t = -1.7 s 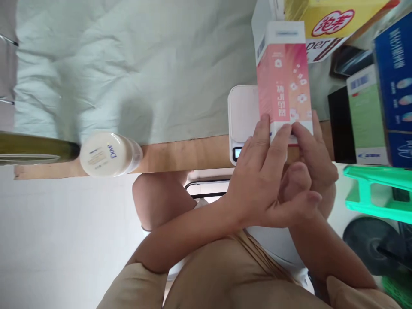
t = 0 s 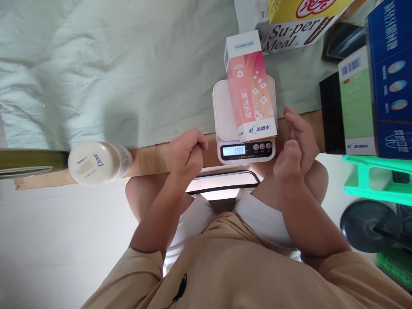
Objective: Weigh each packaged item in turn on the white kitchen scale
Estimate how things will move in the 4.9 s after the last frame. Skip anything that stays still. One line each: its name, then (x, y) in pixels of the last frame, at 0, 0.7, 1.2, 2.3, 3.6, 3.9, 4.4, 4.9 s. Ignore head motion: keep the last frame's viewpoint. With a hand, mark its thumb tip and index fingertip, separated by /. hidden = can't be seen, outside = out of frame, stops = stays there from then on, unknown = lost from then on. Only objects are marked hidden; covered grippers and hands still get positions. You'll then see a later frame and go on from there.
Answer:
pink toothpaste box: (251, 86) (251, 86) (247, 90) (125, 92) (103, 123) stops
blue toothpaste box: (392, 77) (392, 77) (392, 77) (392, 77) (392, 77) (392, 77) outside (332, 82)
left hand: (198, 140)/(203, 153) (225, 153)/(234, 123) (244, 166)/(242, 121) (205, 180)/(203, 146) (186, 203)/(209, 172) (302, 205)/(308, 182) outside (337, 266)/(348, 184)
right hand: (285, 145)/(285, 116) (279, 148)/(264, 134) (257, 156)/(258, 120) (143, 112)/(148, 108) (310, 175)/(305, 169) outside unknown

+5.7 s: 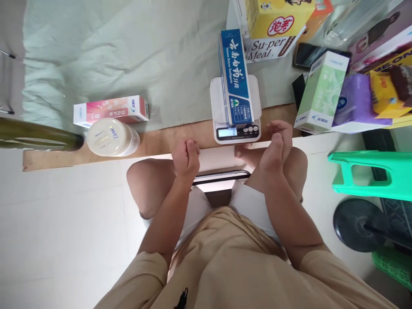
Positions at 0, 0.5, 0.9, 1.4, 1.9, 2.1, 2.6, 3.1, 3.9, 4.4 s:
blue toothpaste box: (235, 77) (235, 77) (235, 77) (229, 78) (128, 83) (78, 94) (77, 106) (88, 105) (91, 103) (91, 103)
left hand: (192, 140)/(197, 141) (205, 134)/(212, 146) (216, 141)/(218, 127) (240, 163)/(236, 115) (201, 187)/(155, 129) (141, 166)/(98, 125) (107, 138)/(88, 113) (117, 131)/(122, 113) (164, 144)/(135, 121) (249, 170)/(245, 135)
right hand: (276, 134)/(269, 126) (267, 132)/(262, 125) unknown

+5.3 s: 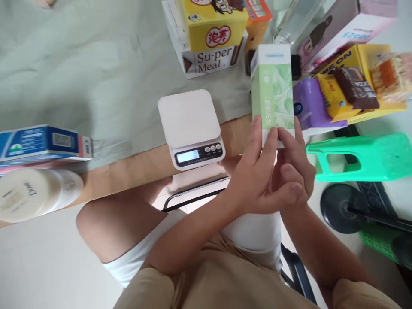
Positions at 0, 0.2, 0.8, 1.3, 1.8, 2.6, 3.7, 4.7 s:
light green toothpaste box: (273, 94) (206, 99) (178, 108) (178, 108) (178, 108) (184, 110) outside hidden
left hand: (298, 187)/(282, 123) (233, 199)/(210, 132) (158, 174)/(156, 145) (149, 170)/(151, 183) (150, 165)/(151, 175) (113, 173)/(135, 182) (76, 188)/(78, 203) (274, 187)/(273, 171)
right hand: (280, 165)/(279, 129) (210, 174)/(202, 136) (242, 160)/(231, 130) (227, 155)/(221, 136) (225, 156)/(220, 135) (178, 131)/(184, 97) outside (275, 160)/(289, 139)

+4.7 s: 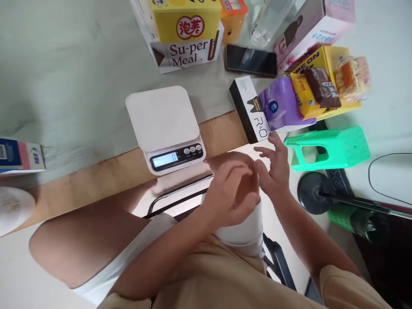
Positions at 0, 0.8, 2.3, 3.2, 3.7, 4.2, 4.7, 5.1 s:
black and silver R&O toothpaste box: (250, 109) (241, 106) (160, 112) (160, 112) (164, 118) (81, 125) outside outside
left hand: (253, 190)/(251, 174) (270, 178)/(253, 135) (94, 130)/(117, 122) (112, 135)/(128, 128) (108, 147)/(122, 137) (51, 172)/(102, 154) (31, 189)/(69, 161) (43, 189)/(83, 153)
right hand: (255, 161)/(266, 141) (236, 172)/(245, 135) (217, 95)/(212, 93) (183, 107)/(185, 95) (157, 126)/(157, 90) unknown

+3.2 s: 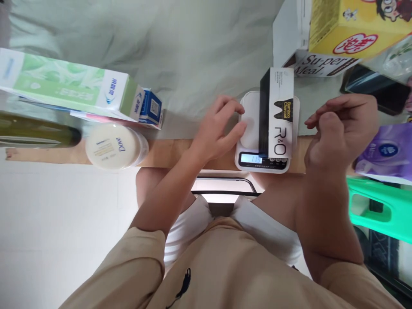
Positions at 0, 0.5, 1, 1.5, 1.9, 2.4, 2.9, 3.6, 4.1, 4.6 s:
black and silver R&O toothpaste box: (277, 112) (277, 118) (222, 104) (148, 84) (60, 61) (80, 55) (91, 67) stops
left hand: (247, 122)/(244, 117) (242, 130)/(243, 123) (223, 139)/(229, 133) (211, 147)/(214, 132) (212, 149)/(225, 129) unknown
right hand: (319, 119)/(324, 107) (265, 123)/(281, 91) unknown

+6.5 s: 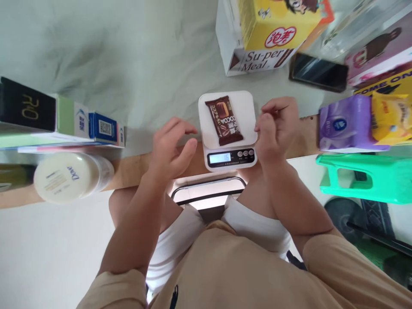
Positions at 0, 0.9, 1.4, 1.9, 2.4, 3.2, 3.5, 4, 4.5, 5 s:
brown cocoa snack packet: (224, 120) (195, 136) (163, 143) (137, 148) stops
yellow soap packet: (391, 118) (391, 118) (391, 118) (391, 118) (391, 118) outside outside (327, 117) (225, 119) (227, 120)
left hand: (196, 135)/(198, 137) (183, 156)/(180, 173) (133, 199)/(161, 185) (126, 202)/(169, 189) (209, 184)/(200, 192) outside/(406, 124) outside/(401, 124) (310, 176)/(307, 128) (220, 162)/(226, 135) (184, 146)/(196, 127)
right hand: (264, 113)/(254, 110) (190, 153)/(188, 129) unknown

